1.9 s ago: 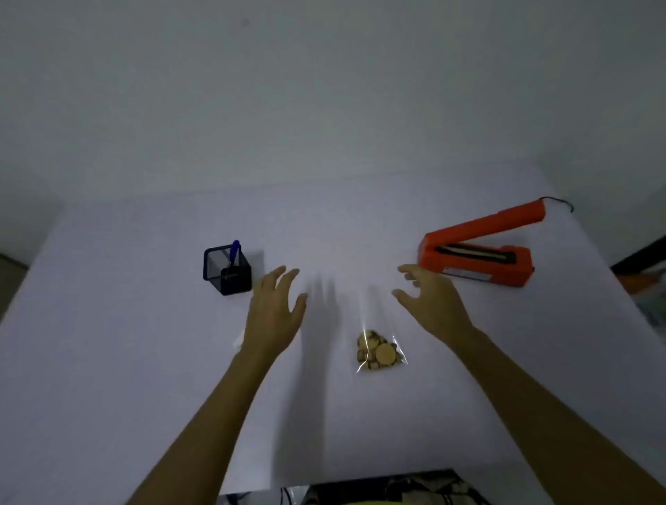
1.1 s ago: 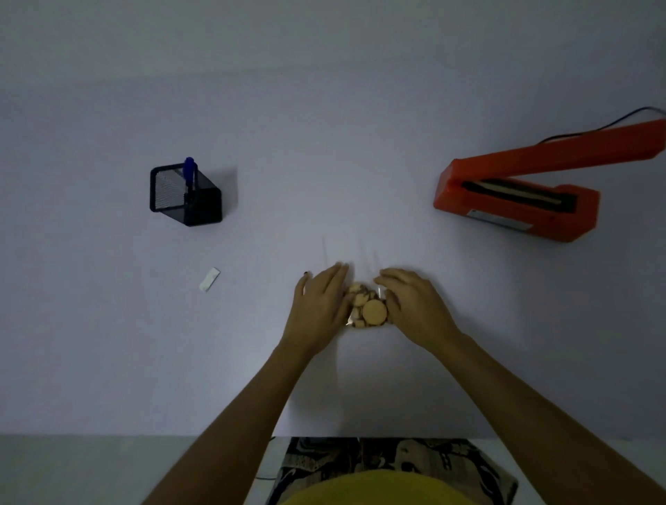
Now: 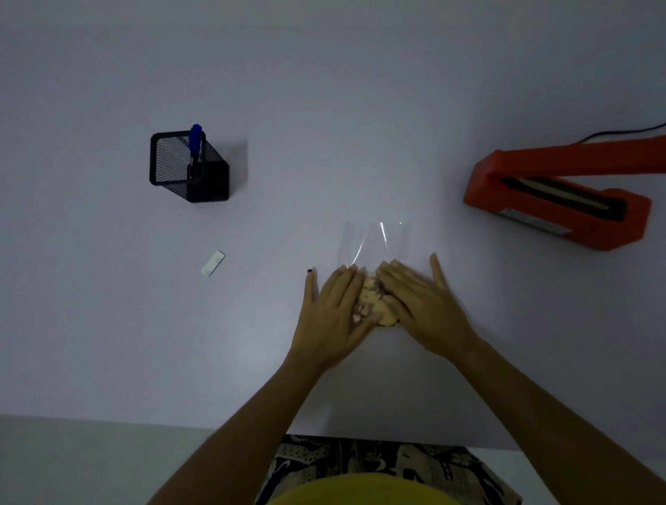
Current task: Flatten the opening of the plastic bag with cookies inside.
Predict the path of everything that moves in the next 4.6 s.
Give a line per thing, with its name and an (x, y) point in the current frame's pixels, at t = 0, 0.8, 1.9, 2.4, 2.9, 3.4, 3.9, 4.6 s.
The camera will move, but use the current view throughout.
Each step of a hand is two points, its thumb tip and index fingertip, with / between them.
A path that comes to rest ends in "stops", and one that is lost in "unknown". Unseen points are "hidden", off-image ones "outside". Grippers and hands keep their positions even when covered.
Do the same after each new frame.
left hand: (377, 312)/(361, 273) (383, 313)/(363, 274) (382, 315)/(361, 274) (382, 314)/(360, 274) (382, 314)/(360, 274) (360, 267)/(359, 260) (357, 263)/(356, 251) (359, 251)/(332, 229)
right hand: (389, 296)/(383, 272) (380, 266)/(361, 233) (379, 239)/(385, 193) (391, 242)/(413, 185) (394, 255)/(422, 209) (393, 246)/(391, 232) (420, 255)/(399, 253) (406, 270)/(399, 263)

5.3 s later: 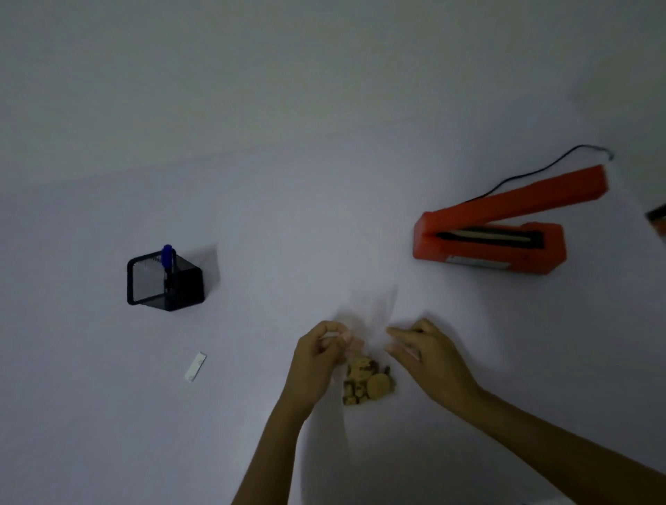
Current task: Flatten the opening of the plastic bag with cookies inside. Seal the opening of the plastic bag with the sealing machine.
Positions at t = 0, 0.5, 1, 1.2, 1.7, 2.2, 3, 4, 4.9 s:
clear plastic bag of cookies: (366, 356) (432, 363) (539, 368) (520, 337) (511, 287) (501, 283) (494, 284) stops
left hand: (345, 337)/(351, 341) (404, 332)/(413, 335) (513, 317)/(520, 343) (497, 297)/(502, 307) (478, 270)/(463, 262) (462, 267)/(471, 256) (473, 257)/(469, 270) (474, 258)/(470, 268) (476, 250)/(467, 267)
right hand: (387, 346)/(384, 329) (477, 354)/(471, 358) (582, 355)/(577, 364) (560, 324)/(551, 334) (535, 274)/(529, 280) (523, 275)/(517, 277) (520, 267)/(512, 275) (512, 270)/(507, 270) (650, 176)/(641, 221)

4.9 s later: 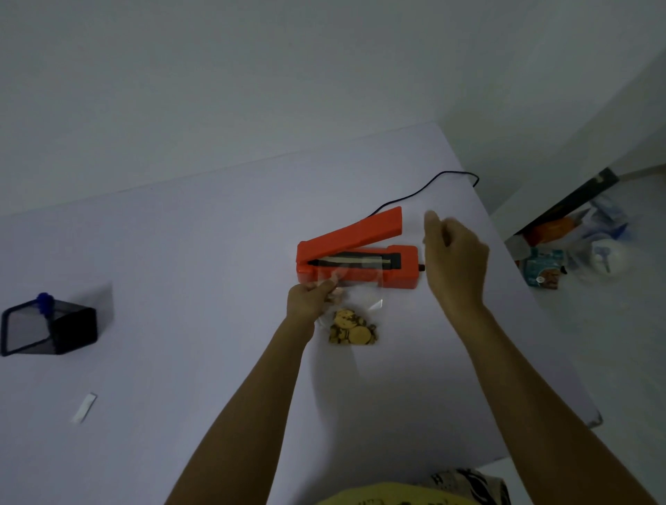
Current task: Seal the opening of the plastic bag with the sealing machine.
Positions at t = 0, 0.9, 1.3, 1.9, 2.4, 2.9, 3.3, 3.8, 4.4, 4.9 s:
left hand: (338, 274)/(334, 289) (336, 279)/(335, 290) (336, 282)/(335, 291) (329, 312)/(327, 301) (332, 311)/(327, 301) (331, 311)/(326, 301) (324, 296)/(301, 287) (326, 256)/(333, 227) (284, 251)/(281, 233) (313, 280)/(312, 247)
right hand: (430, 214)/(430, 250) (421, 250)/(431, 272) (419, 254)/(430, 276) (417, 255)/(428, 279) (417, 255)/(442, 280) (416, 255)/(445, 279) (421, 249)/(429, 268) (412, 307)/(411, 311) (372, 298)/(369, 296) (369, 290)/(367, 292)

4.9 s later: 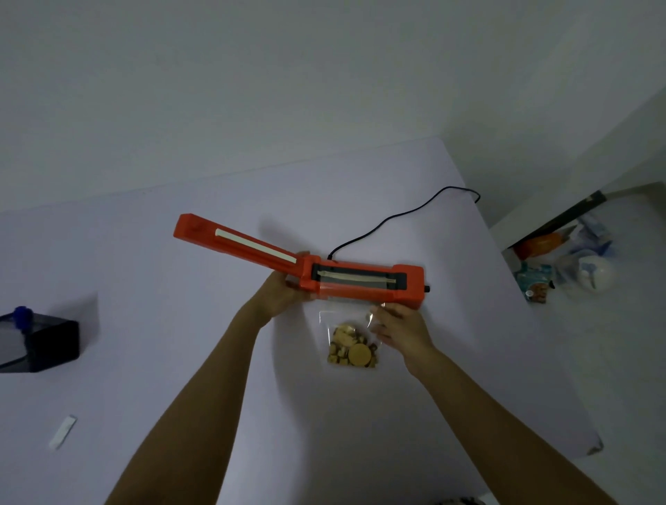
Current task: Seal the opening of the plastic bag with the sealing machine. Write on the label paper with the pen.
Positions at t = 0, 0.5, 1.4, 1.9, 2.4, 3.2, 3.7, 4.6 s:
clear plastic bag of cookies: (351, 326) (363, 320) (365, 309) (345, 322) (226, 382) (216, 387) (200, 396) (200, 396)
orange heat sealing machine: (352, 278) (355, 276) (356, 271) (358, 262) stops
blue marker pen: (24, 323) (24, 323) (24, 323) (24, 323) (24, 323) (24, 323) (24, 323) outside
left hand: (316, 297)/(315, 262) (320, 294)/(317, 266) (323, 292)/(318, 264) (317, 346)/(316, 308) (202, 388)/(203, 392) (193, 402)/(199, 377) outside outside
right hand: (374, 309)/(371, 311) (378, 297)/(372, 307) (383, 295)/(378, 299) (366, 309)/(357, 315) (249, 352)/(249, 350) (236, 368)/(248, 350) (51, 334)/(69, 299) outside

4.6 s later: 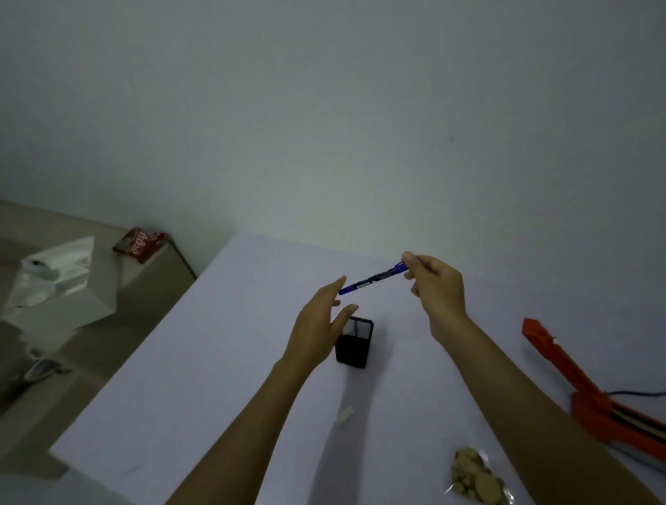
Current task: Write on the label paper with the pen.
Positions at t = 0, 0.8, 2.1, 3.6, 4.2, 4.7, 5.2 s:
blue marker pen: (375, 278) (390, 270) (380, 406) (355, 453) (354, 450) (356, 448) (349, 432)
small blue pen cap: (346, 291) hidden (300, 365) stops
left hand: (354, 304)/(345, 277) (334, 266)/(326, 296) (298, 369)/(299, 364) (335, 415)/(334, 416) (342, 407)/(337, 423) (342, 408)/(339, 402) (340, 410)/(341, 396)
right hand: (408, 252)/(403, 262) (353, 258)/(370, 278) (365, 398)/(374, 394) (349, 457)/(351, 427) (349, 456)/(352, 424) (345, 443)/(352, 420) (343, 418)/(345, 427)

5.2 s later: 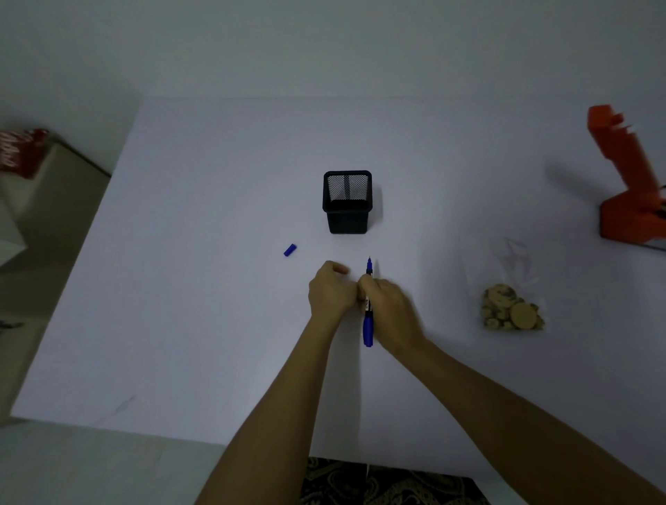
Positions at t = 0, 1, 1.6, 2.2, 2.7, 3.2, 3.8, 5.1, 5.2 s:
blue marker pen: (368, 304) (357, 285) (366, 277) (373, 274) (380, 265) (379, 258) stops
left hand: (350, 285)/(347, 271) (342, 278)/(343, 280) (343, 301)/(345, 283) stops
right hand: (359, 292)/(362, 301) (355, 289)/(350, 284) (348, 269)/(358, 275) (340, 252)/(350, 265) (349, 255)/(357, 267) stops

